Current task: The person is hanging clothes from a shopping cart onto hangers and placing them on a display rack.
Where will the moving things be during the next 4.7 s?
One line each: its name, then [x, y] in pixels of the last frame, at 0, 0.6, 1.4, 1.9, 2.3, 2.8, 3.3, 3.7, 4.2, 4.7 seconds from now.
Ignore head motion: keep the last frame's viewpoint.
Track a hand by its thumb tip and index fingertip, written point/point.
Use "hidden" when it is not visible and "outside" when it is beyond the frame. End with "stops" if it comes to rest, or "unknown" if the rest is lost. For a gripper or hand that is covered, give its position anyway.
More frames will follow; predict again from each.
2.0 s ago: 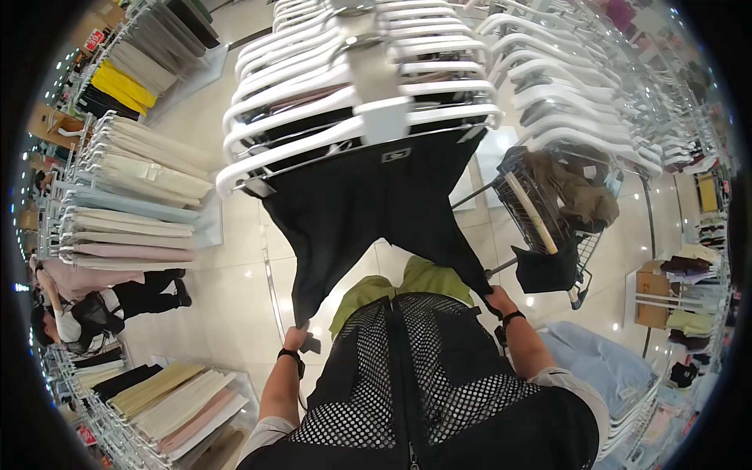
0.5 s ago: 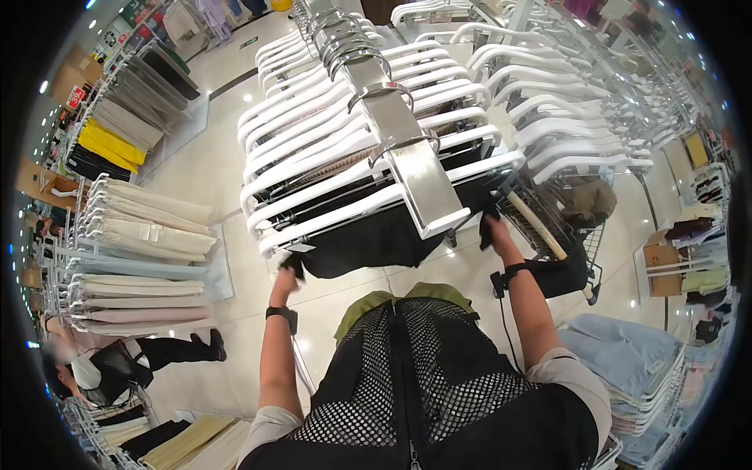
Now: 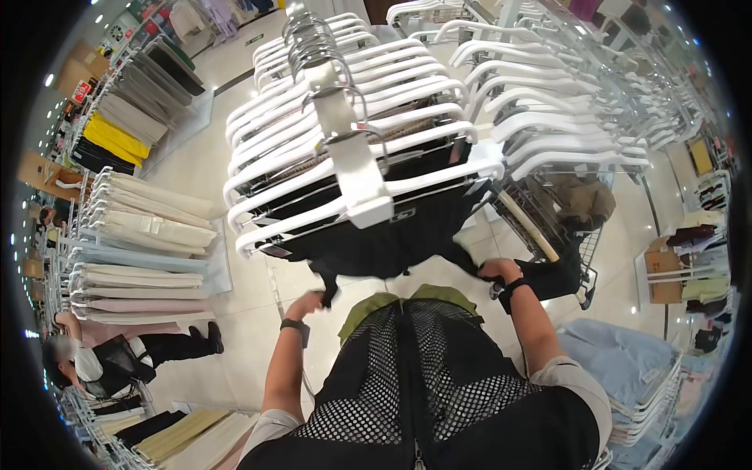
black leggings: [382, 244] [341, 230] [384, 222] [370, 221] stops
black leggings: [552, 276] [552, 276] [552, 276] [555, 261] [556, 262] [516, 270] [536, 278] [536, 271] [518, 315] [511, 325]
left hand: [329, 305]/[328, 304] [344, 299]/[353, 298] [373, 327]/[377, 320] [368, 355]/[368, 352] [516, 304]/[513, 291] [458, 348]/[455, 343] [444, 355]/[443, 352] [429, 344]/[427, 326] [422, 341]/[427, 312] [420, 383]/[426, 353]
right hand: [473, 269]/[479, 274] [497, 239]/[490, 246] [540, 330]/[534, 328] [542, 287]/[533, 289] [519, 354]/[514, 349] [558, 333]/[549, 333] [582, 285]/[586, 269] [530, 328]/[526, 328] [466, 405]/[456, 418] [407, 421]/[396, 435]

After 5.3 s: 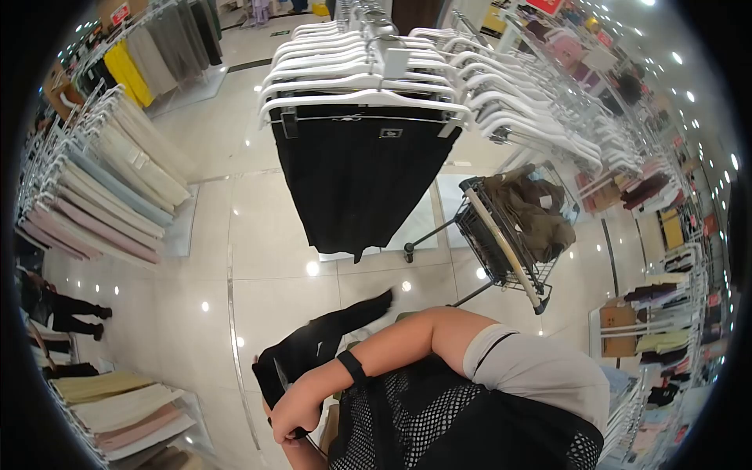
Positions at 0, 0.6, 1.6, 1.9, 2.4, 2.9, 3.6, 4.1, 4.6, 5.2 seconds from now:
black leggings: [305, 347] [339, 333] [459, 280] [458, 278] [412, 243] [422, 209] [467, 208] [461, 200] [374, 180] [360, 110]
metal shopping cart: [515, 229] [515, 229] [521, 226] [523, 223] [521, 224] [521, 225] [503, 248] [504, 246] [520, 246] [545, 205]
left hand: [315, 396]/[315, 381] [320, 334]/[318, 322] [451, 273]/[445, 272] [447, 270]/[444, 265] [402, 229]/[402, 224] [432, 201]/[432, 195] [462, 222]/[469, 215] [456, 192]/[463, 185] [364, 166]/[361, 163] [363, 86]/[360, 85]
right hand: [304, 422]/[301, 439] [375, 323]/[361, 325] [524, 282]/[522, 293] [523, 285]/[522, 296] [512, 294]/[514, 306] [544, 278]/[543, 285] [552, 273]/[550, 276] [549, 278]/[547, 278] [531, 292]/[533, 295] [490, 99]/[492, 89]

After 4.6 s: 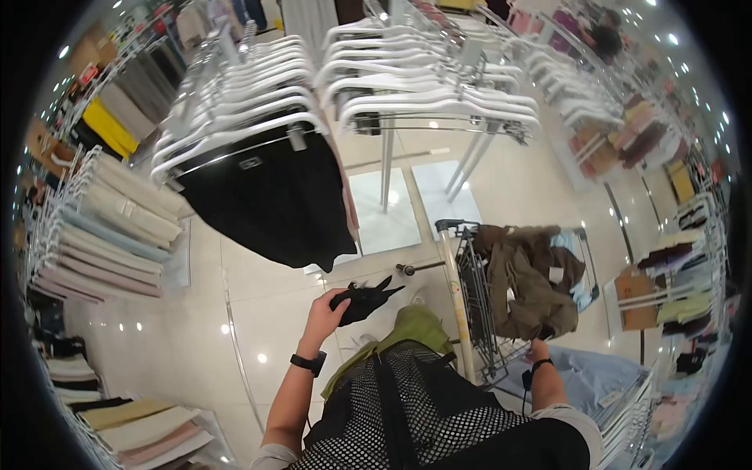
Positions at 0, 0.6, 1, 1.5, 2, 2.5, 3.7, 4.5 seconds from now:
black leggings: [362, 301] [330, 260] [344, 198] [358, 176] [354, 183] [327, 179] [346, 170] [352, 197]
metal shopping cart: [517, 294] [542, 308] stops
white clip hanger: [441, 122] [441, 122] [441, 122] [430, 134] [428, 138] [432, 141] [446, 153] [426, 142]
left hand: [349, 297]/[347, 289] [331, 247]/[328, 237] [341, 181]/[335, 170] [349, 166]/[339, 155] [349, 181]/[342, 167] [333, 174]/[327, 159] [350, 163]/[344, 150] [354, 146]/[346, 130]
right hand: [524, 346]/[527, 347] [478, 233]/[481, 216] [344, 132]/[359, 100] [357, 151]/[364, 118] [358, 142]/[365, 123] [352, 142]/[365, 131] [350, 133]/[372, 130] [385, 191]/[394, 173]

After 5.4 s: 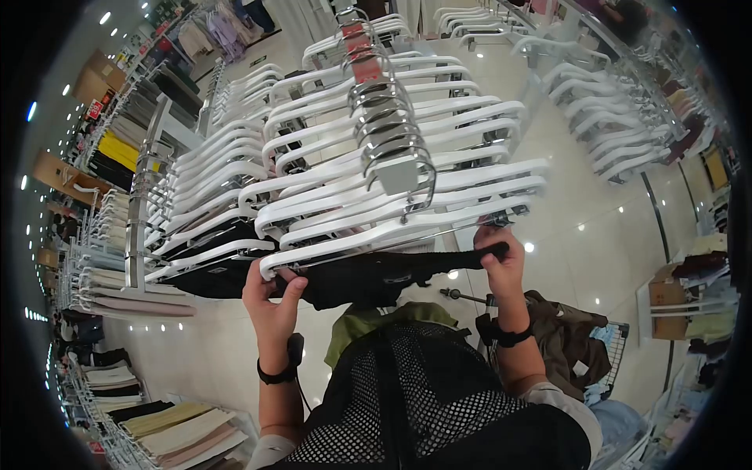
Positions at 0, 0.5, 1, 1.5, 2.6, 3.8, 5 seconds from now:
black leggings: [370, 276] [395, 281] [491, 299] [513, 293] [534, 287] [395, 248] [422, 262]
white clip hanger: [394, 231] [420, 239] [450, 248] [472, 246] [472, 235] [398, 204] [398, 204]
left hand: [302, 274]/[282, 261] [318, 286]/[309, 281] [524, 291]/[542, 246] [538, 279]/[542, 242] [542, 267]/[528, 248] [391, 283]/[400, 280] [382, 329]/[382, 312]
right hand: [480, 259]/[477, 245] [485, 281]/[488, 269] [483, 310]/[490, 293] [513, 288]/[517, 278] [541, 276]/[549, 279] [435, 289]/[445, 259] [402, 344]/[414, 319]

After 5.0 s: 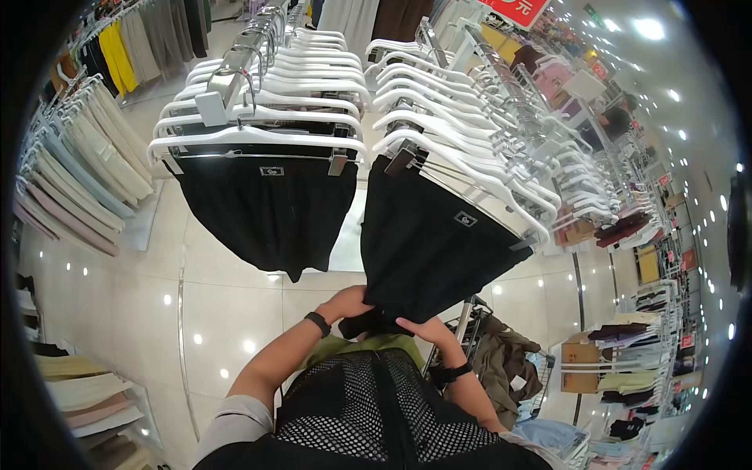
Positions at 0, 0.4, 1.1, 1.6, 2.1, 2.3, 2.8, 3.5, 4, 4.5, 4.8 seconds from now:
black leggings: [429, 247] [413, 248] [409, 246] [415, 258] [406, 261] [408, 266] [416, 267] [410, 264] [406, 248] [400, 233] [439, 244]
olive-brown trousers: [503, 370] [503, 370] [503, 370] [503, 370] [503, 370] [503, 370] [503, 370] [503, 370] [503, 370] [503, 370] [484, 393]
left hand: [370, 305]/[368, 289] [338, 308]/[338, 289] [289, 298]/[288, 289] [271, 297]/[273, 283] [276, 326]/[279, 315] [280, 336]/[285, 329] [296, 339]/[294, 332] [298, 331]/[299, 324] [285, 344]/[280, 345] [301, 351]/[304, 325] [343, 372]/[347, 360]
right hand: [400, 317]/[408, 297] [408, 310]/[417, 286] [459, 296]/[465, 283] [451, 320]/[459, 305] [444, 330]/[454, 309] [441, 336]/[450, 315] [429, 356]/[448, 323] [413, 379]/[416, 350] [430, 380]/[442, 351] [479, 414]/[485, 407] [454, 404]/[461, 397]

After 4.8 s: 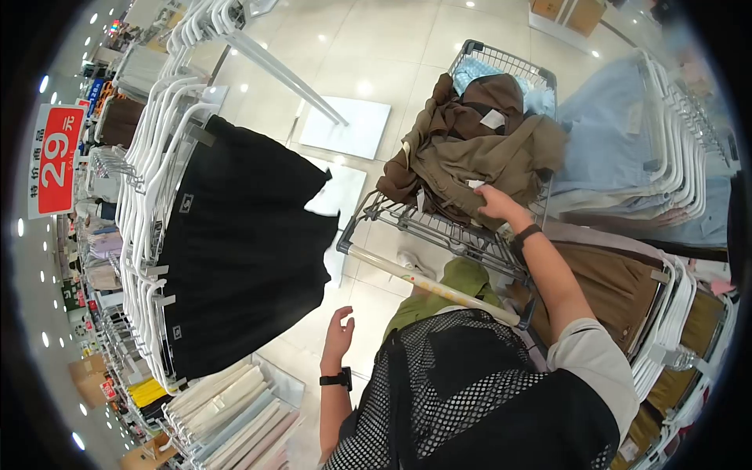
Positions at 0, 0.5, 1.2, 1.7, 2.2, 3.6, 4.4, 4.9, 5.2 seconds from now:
olive-brown trousers: [479, 167] [485, 178] [336, 326] [296, 322] [287, 403] [240, 319] [241, 262] [209, 281] [213, 274]
white clip hanger: hidden hidden hidden hidden hidden hidden [160, 183] [156, 165] [194, 122]
left hand: [354, 318]/[350, 306] [374, 323]/[370, 311] [235, 386]/[227, 371] [251, 382]/[232, 373] [298, 389]/[281, 369] [268, 350]/[253, 343] [261, 312]/[250, 312] [248, 301]/[240, 299] [247, 294]/[237, 291]
right hand: [480, 204]/[478, 191] [426, 210]/[427, 203] [377, 323]/[350, 317] [330, 363]/[314, 350] [294, 405]/[285, 390] [295, 268]/[292, 255] [180, 118]/[169, 111] [151, 95]/[164, 90] [201, 42]/[214, 43]

